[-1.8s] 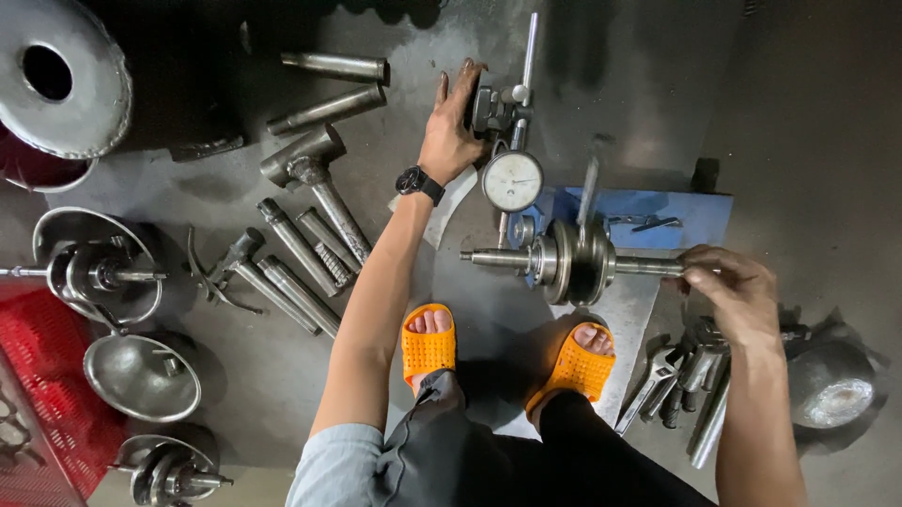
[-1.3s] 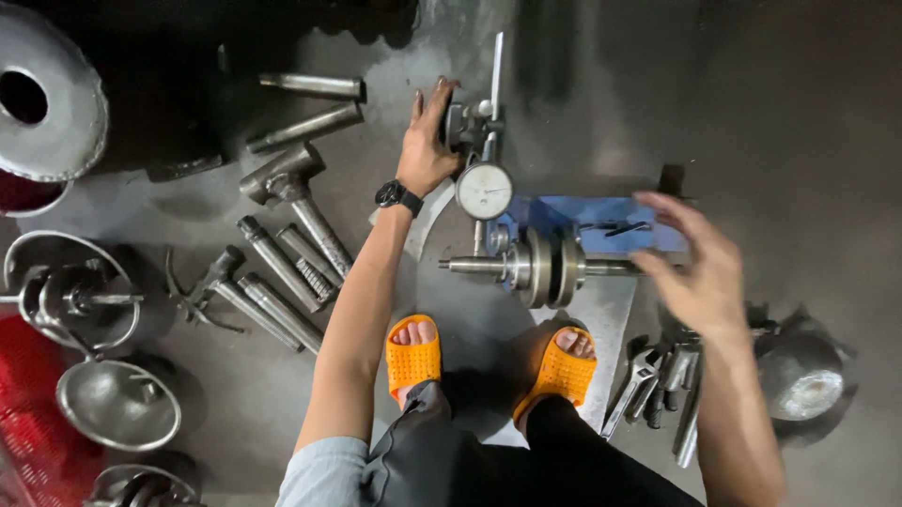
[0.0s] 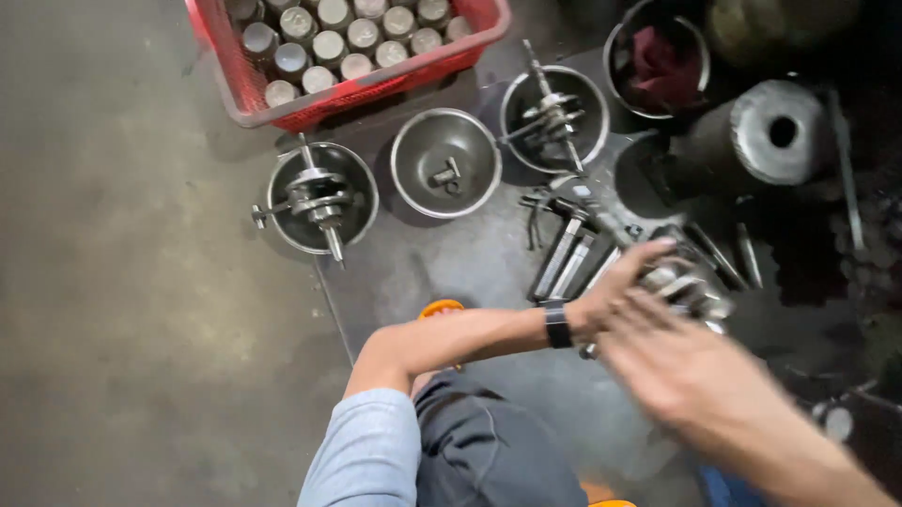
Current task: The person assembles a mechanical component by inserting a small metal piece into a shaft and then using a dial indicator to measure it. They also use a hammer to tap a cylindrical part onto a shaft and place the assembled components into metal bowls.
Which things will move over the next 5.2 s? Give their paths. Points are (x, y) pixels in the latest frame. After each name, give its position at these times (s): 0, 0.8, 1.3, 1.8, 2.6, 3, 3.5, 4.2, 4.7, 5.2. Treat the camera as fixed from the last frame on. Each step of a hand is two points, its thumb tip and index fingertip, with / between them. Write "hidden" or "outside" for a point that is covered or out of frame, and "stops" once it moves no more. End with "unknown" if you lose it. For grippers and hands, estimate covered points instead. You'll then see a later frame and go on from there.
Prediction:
steel crankshaft with connecting rod: (679, 293) (348, 272) (375, 243) (374, 253) (402, 262) (406, 264) (434, 241) (612, 221) (573, 266) (475, 275)
small steel pin: (452, 166) (435, 134) (403, 169) (401, 184) (429, 212) (437, 209) (507, 247) hidden hidden (508, 247)
left hand: (669, 244)/(696, 277) (292, 247)/(347, 239) (335, 241)/(380, 210) (325, 226)/(380, 222) (356, 227)/(422, 221) (363, 233)/(417, 235) (397, 205)/(449, 216) (562, 153)/(601, 164) (563, 256)/(560, 258) (464, 284)/(463, 282)
right hand: (637, 374)/(609, 336) (439, 145)/(444, 140) (410, 177)/(408, 166) (404, 191)/(399, 171) (438, 216)/(416, 197) (414, 216)/(414, 187) (505, 243)/(508, 237) (637, 242)/(621, 234) (601, 256)/(601, 214) (622, 256)/(620, 254)

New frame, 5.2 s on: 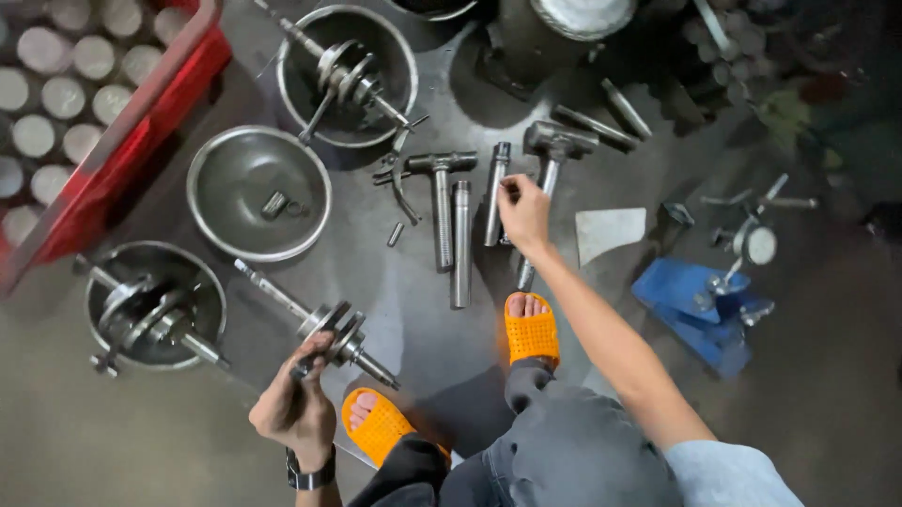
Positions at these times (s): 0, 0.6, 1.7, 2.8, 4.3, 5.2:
steel crankshaft with connecting rod: (333, 332) (302, 385) (251, 420) (273, 427) (274, 400) (303, 385)
small steel pin: (396, 234) (396, 234) (396, 234) (396, 234) (277, 400) (283, 438)
small steel hammer: (441, 190) (439, 222) (260, 490) (409, 300) hidden (305, 404)
left hand: (314, 363)/(318, 355) (308, 396)/(307, 388) (275, 405)/(267, 396) (269, 399)/(262, 397) (275, 382)/(265, 375) (314, 379)/(312, 373)
right hand: (503, 187)/(501, 185) (437, 193)/(441, 165) (284, 504)/(248, 459) (428, 305)/(406, 293) (290, 413)/(280, 407) (288, 489)/(236, 411)

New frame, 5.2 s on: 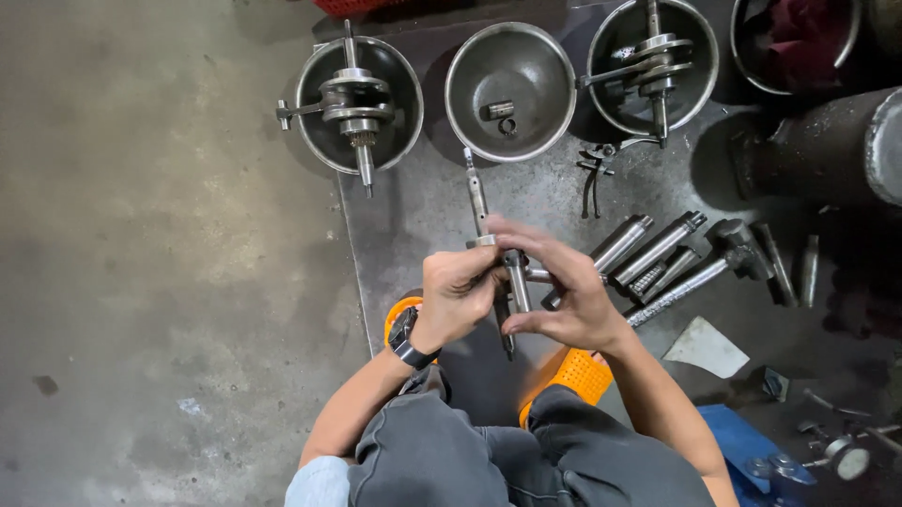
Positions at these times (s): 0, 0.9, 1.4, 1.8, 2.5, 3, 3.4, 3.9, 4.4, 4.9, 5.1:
steel crankshaft with connecting rod: (490, 261) (496, 267) (494, 266) (498, 267) (506, 276) (513, 285) (487, 257) (474, 268) (484, 271) (480, 265) (477, 264)
small steel pin: (519, 286) (519, 292) (511, 288) (513, 294) (528, 292) (538, 280) (507, 276) (484, 262) (506, 280) (505, 269) (501, 268)
small steel hammer: (537, 276) (537, 276) (537, 276) (537, 276) (537, 276) (537, 276) (537, 276) (545, 262) (584, 327) (572, 330) (609, 298)
left hand: (501, 263)/(509, 257) (507, 269)/(508, 280) (499, 267)/(496, 285) (498, 273)/(491, 297) (509, 285)/(510, 299) (525, 286)/(521, 303) (500, 271)/(512, 263) (481, 261)/(493, 255) (496, 277)/(508, 276) (498, 273)/(508, 266) (495, 272)/(503, 262)
right hand: (493, 326)/(505, 236) (492, 330)/(503, 256) (486, 327)/(497, 251) (486, 331)/(498, 259) (504, 330)/(502, 270) (508, 307)/(511, 263) (571, 245)/(556, 209) (516, 275)/(504, 249) (599, 334)/(602, 292) (586, 345)/(595, 308) (596, 303)/(605, 270)

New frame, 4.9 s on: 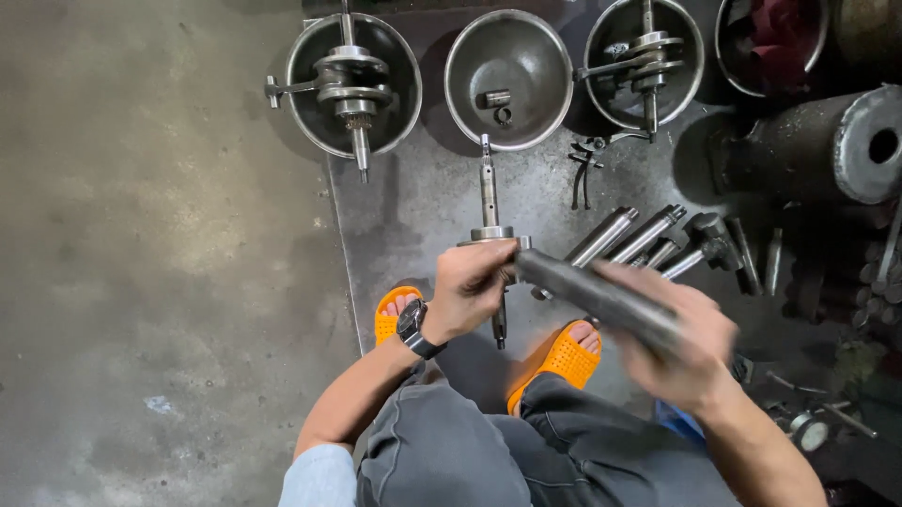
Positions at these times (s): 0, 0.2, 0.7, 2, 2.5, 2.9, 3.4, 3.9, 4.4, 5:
steel crankshaft with connecting rod: (495, 248) (487, 248) (496, 244) (511, 259) (511, 258) (524, 266) (531, 264) (508, 250) (499, 249) (498, 249)
small steel pin: (523, 251) (515, 251) (521, 255) (557, 268) (558, 263) (553, 259) (557, 269) (531, 273) (522, 255) (530, 257)
small steel hammer: (609, 304) (637, 277) (546, 225) stops
left hand: (512, 255)/(523, 249) (505, 256)/(515, 245) (514, 249)/(529, 244) (522, 282)/(513, 277) (521, 275)/(522, 268) (530, 278)/(546, 277) (551, 288)/(549, 289) (517, 255)/(531, 253) (506, 247)/(520, 239) (504, 250)/(518, 242)
right hand: (613, 321)/(620, 286) (616, 282)/(624, 251) (534, 222)/(535, 200) (539, 294)/(533, 248) (544, 291)/(530, 239) (569, 284)/(534, 227) (567, 252)/(542, 261) (509, 318)/(521, 246) (513, 285)/(513, 281) (510, 282)/(534, 229)

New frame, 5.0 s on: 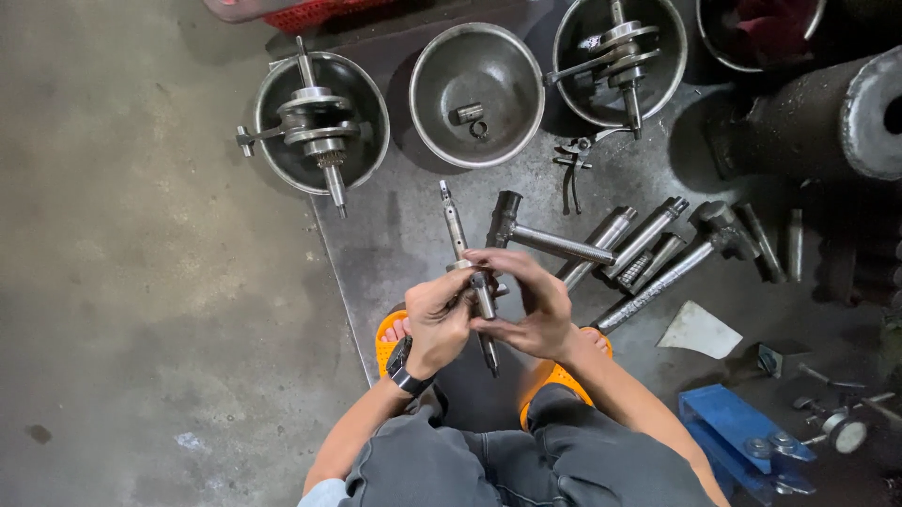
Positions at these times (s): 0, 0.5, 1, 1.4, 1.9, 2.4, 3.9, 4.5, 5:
steel crankshaft with connecting rod: (469, 277) (468, 280) (473, 279) (478, 279) (479, 274) (480, 144) (470, 118) stops
steel crankshaft with connecting rod: (624, 52) (624, 52) (624, 52) (624, 52) (624, 52) (624, 52) (650, 82) outside outside
small steel pin: (485, 297) (482, 292) (491, 301) (496, 280) (495, 285) (496, 164) (397, 143) stops
left hand: (472, 281)/(484, 273) (478, 279)/(487, 274) (480, 284)/(494, 277) (488, 289)/(502, 285) (483, 283)/(492, 284) (492, 143)/(513, 137) (415, 295)/(422, 286) (513, 341)/(513, 342) outside/(761, 479)
right hand: (469, 323)/(485, 270) (473, 314)/(481, 311) (475, 336)/(482, 261) (477, 308)/(476, 253) (480, 304)/(476, 252) (594, 240)/(591, 220) (701, 58)/(704, 60) outside outside

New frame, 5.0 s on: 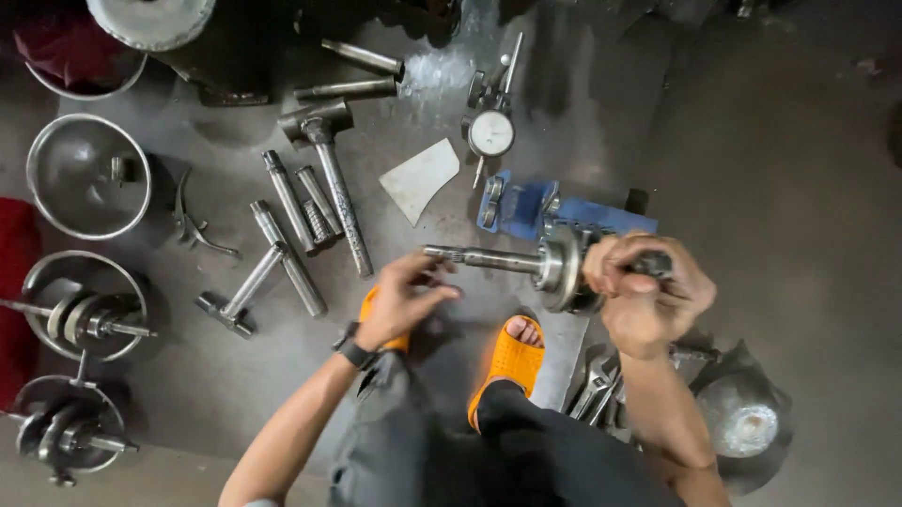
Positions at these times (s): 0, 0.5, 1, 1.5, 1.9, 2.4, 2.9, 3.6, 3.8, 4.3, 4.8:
steel crankshaft with connecting rod: (575, 268) (535, 207) (527, 192) (533, 209) (534, 218) (537, 221) (536, 226) (544, 237) stops
dial indicator on magnetic stand: (490, 115) (490, 115) (490, 115) (490, 115) (490, 115) (490, 115) (490, 115) (450, 108) (441, 106) (442, 117) (443, 118)
left hand: (457, 292)/(447, 259) (483, 224)/(480, 226) (482, 207)/(481, 209) (454, 259)/(453, 253) (446, 265)/(452, 267) (444, 261)/(450, 262) (467, 153)/(451, 77) (440, 115)/(444, 64) (436, 117)/(435, 60) (439, 128)/(434, 63) (441, 126)/(434, 63)
right hand: (636, 281)/(611, 264) (564, 192)/(550, 196) (554, 179)/(539, 184) (574, 225)/(564, 240) (591, 225)/(584, 237) (601, 227)/(590, 230) (588, 250)/(593, 224) (626, 233)/(612, 240) (604, 239)/(602, 245) (600, 247)/(600, 238) (614, 236)/(603, 230)

